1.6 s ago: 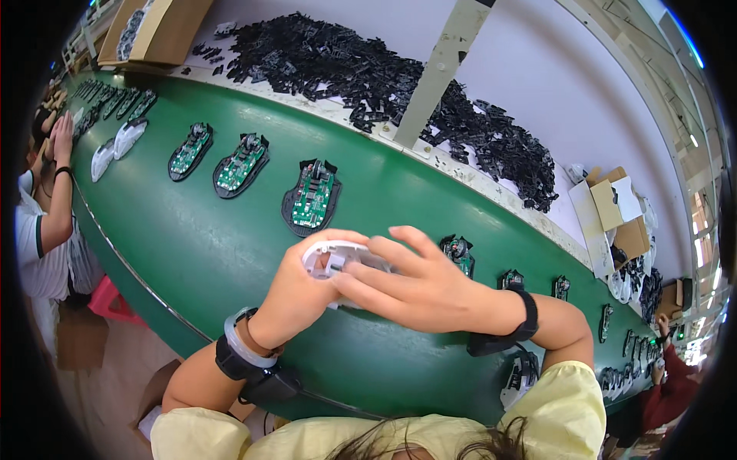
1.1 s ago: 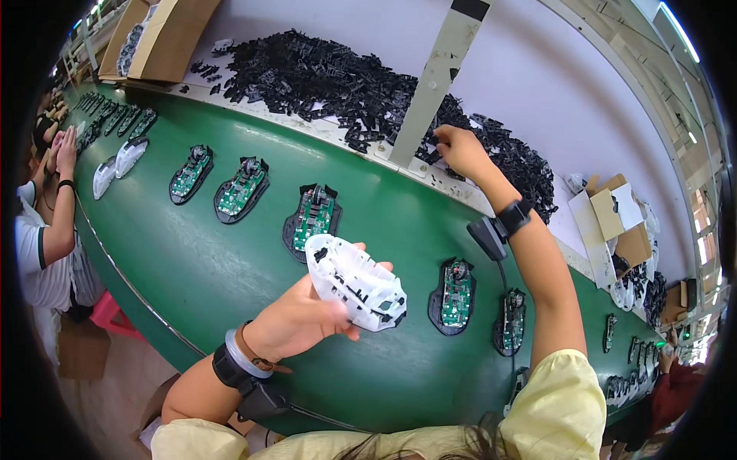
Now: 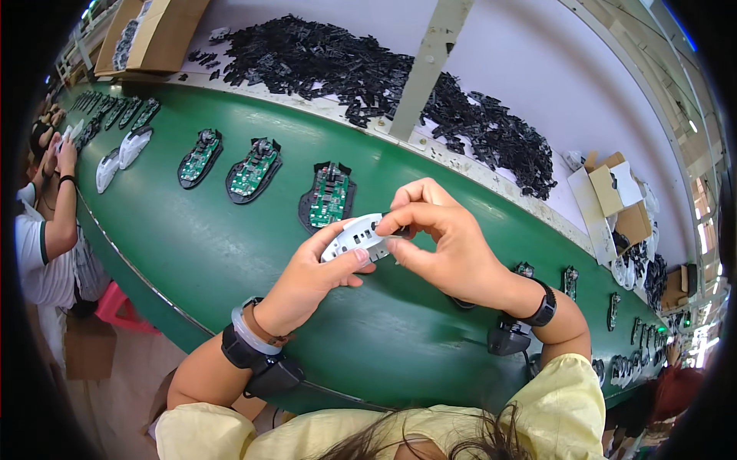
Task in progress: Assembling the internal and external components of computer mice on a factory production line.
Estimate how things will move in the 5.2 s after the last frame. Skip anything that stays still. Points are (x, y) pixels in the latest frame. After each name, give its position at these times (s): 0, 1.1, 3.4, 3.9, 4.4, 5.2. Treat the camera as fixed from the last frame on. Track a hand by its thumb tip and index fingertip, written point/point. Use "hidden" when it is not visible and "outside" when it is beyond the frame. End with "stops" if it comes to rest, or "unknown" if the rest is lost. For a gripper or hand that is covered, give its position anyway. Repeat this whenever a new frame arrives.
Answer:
white and grey mouse top shell: (359, 239) (357, 244) (481, 364) stops
black plastic side button piece: (381, 228) (355, 250) hidden hidden hidden hidden
left hand: (363, 252)/(365, 225) (363, 261)/(347, 213) unknown
right hand: (397, 243)/(386, 231) (370, 249)/(364, 218) unknown

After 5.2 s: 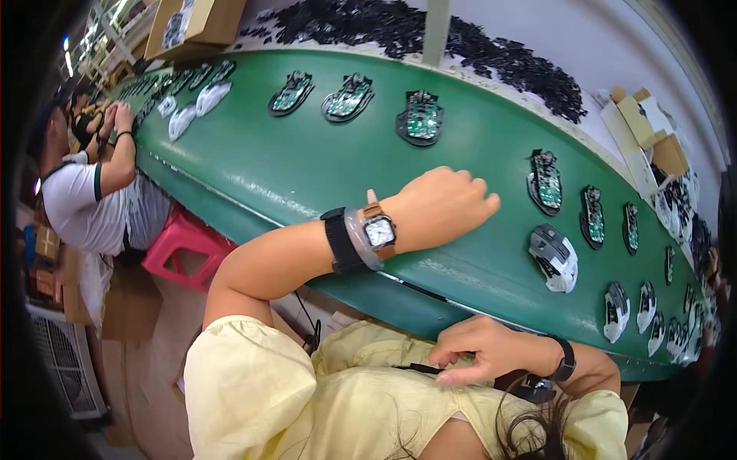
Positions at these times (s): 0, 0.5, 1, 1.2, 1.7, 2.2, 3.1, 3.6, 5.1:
left hand: (462, 216)/(472, 206) (448, 237)/(465, 225) (439, 236)/(458, 222) (437, 236)/(457, 221) (429, 233)/(452, 218) (440, 218)/(450, 204) (436, 213)/(443, 202) (425, 213)/(436, 202) (410, 213)/(420, 207)
right hand: (438, 381)/(439, 366) (432, 374)/(450, 370) (420, 366)/(425, 363) (416, 364)/(420, 360) (410, 359)/(412, 356) (411, 350)/(410, 346) (446, 291)/(451, 304) (434, 287)/(432, 289) (573, 108)/(571, 101)

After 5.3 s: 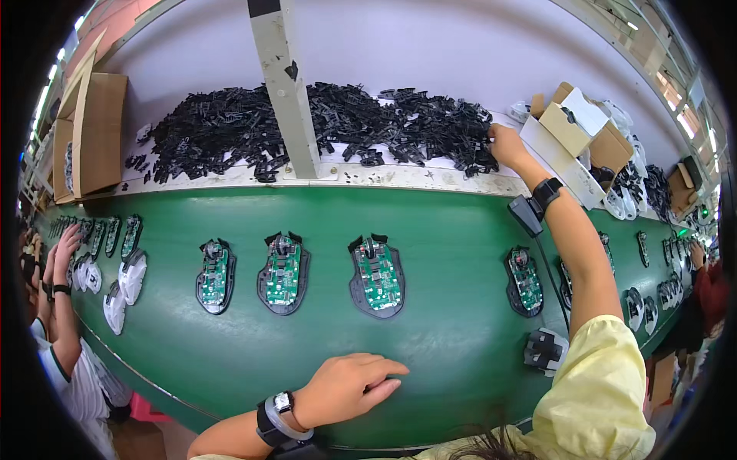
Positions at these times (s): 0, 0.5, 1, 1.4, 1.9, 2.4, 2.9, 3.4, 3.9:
white and grey mouse top shell: (132, 276) (132, 276) (132, 276) (132, 276) (139, 267) (171, 281) (279, 289) (286, 315) (289, 323)
small black plastic insert: hidden hidden hidden hidden hidden (366, 365) (277, 321) (263, 325) (264, 331)
left hand: (398, 384)/(404, 372) (395, 389)/(402, 375) (396, 394)/(404, 380) (403, 379)/(411, 366) (130, 288)/(118, 272) (132, 291)/(142, 274) (233, 311)/(256, 279) (264, 340)/(247, 288) (272, 340)/(262, 296)
right hand: (494, 142)/(491, 135) (502, 124)/(500, 116) (496, 122)/(497, 115) (501, 138)/(495, 134) (440, 193)/(435, 180) (369, 365)/(355, 351) (284, 320)/(282, 309) (292, 331)/(282, 318) (283, 339)/(252, 325)

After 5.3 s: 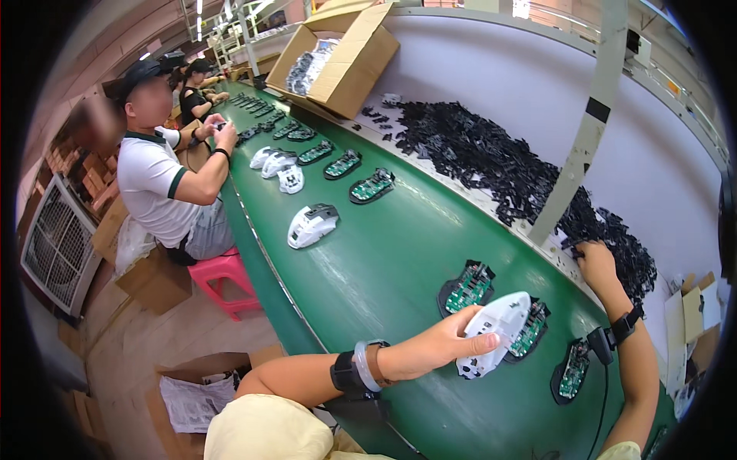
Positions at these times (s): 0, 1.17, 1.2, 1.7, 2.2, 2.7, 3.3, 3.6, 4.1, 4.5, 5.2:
white and grey mouse top shell: (495, 333) (495, 341) (492, 342) (486, 326) (476, 322) (469, 317) (468, 306) (474, 311) (477, 299) (503, 449) (503, 449)
black plastic side button piece: hidden (561, 238) (558, 240) (536, 270) (484, 326) (482, 319) (484, 314) (476, 319) (459, 311) hidden hidden
left hand: (496, 335)/(502, 322) (480, 358)/(488, 329) (479, 360)/(488, 330) (482, 346)/(487, 312) (483, 345)/(492, 309) (486, 341)/(485, 308) (479, 329)/(474, 299) (472, 335)/(471, 298) (460, 317)/(456, 263) (452, 434)/(505, 401) (466, 401)/(490, 381)
right hand: (583, 261)/(580, 252) (567, 235)/(558, 226) (565, 239)/(555, 230) (524, 304)/(522, 286) (500, 343)/(496, 326) (494, 326)/(488, 306) (493, 318)/(496, 301) (488, 321)/(486, 307) (464, 331)/(476, 285) (515, 411)/(519, 380) (572, 267)/(567, 253)

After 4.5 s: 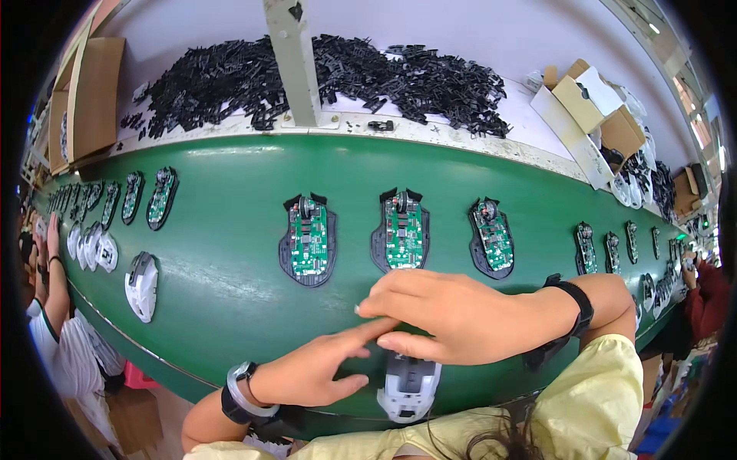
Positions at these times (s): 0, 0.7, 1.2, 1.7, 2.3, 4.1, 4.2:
white and grey mouse top shell: (142, 286) (142, 286) (143, 286) (253, 245) (270, 260) (237, 280) (237, 279)
small black plastic insert: (381, 125) (374, 122) (376, 151) (247, 256) (264, 258) (246, 280) (249, 279)
left hand: (364, 384)/(389, 319) (344, 349)/(352, 313) (154, 307)/(128, 274) (245, 269)/(257, 225) (266, 274)/(255, 221) (238, 280)/(228, 241) (236, 279)/(225, 240)
right hand: (395, 340)/(374, 304) (386, 124)/(371, 113) (391, 146)/(386, 137) (280, 243)/(262, 231) (302, 255)/(291, 244) (286, 289)/(248, 264) (286, 290)/(252, 265)

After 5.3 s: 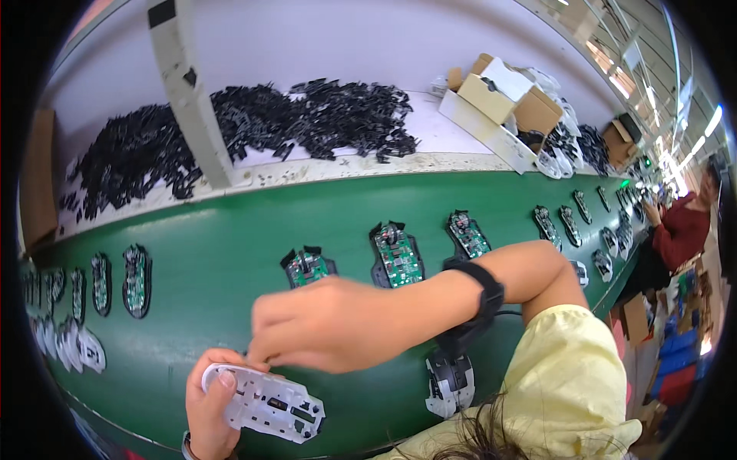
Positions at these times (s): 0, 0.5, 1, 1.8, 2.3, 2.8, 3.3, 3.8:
white and grey mouse top shell: (264, 404) (227, 344) (233, 348) (211, 349) (215, 354) (236, 342) (239, 334) (256, 343)
small black plastic insert: hidden hidden (379, 155) (210, 349) (209, 355) (222, 346) (236, 337) hidden
left hand: (228, 377)/(231, 352) (206, 345)/(207, 314) (214, 353)/(207, 317) (219, 355)/(195, 314) (221, 359)/(200, 320) (231, 359)/(212, 313) (239, 349)/(225, 302) (253, 353)/(245, 317)
right hand: (282, 348)/(266, 346) (482, 103)/(484, 90) (383, 162)/(387, 157) (244, 351)/(210, 340) (252, 359)/(212, 349) (254, 347)/(221, 313) (259, 335)/(215, 312) (278, 355)/(254, 352)

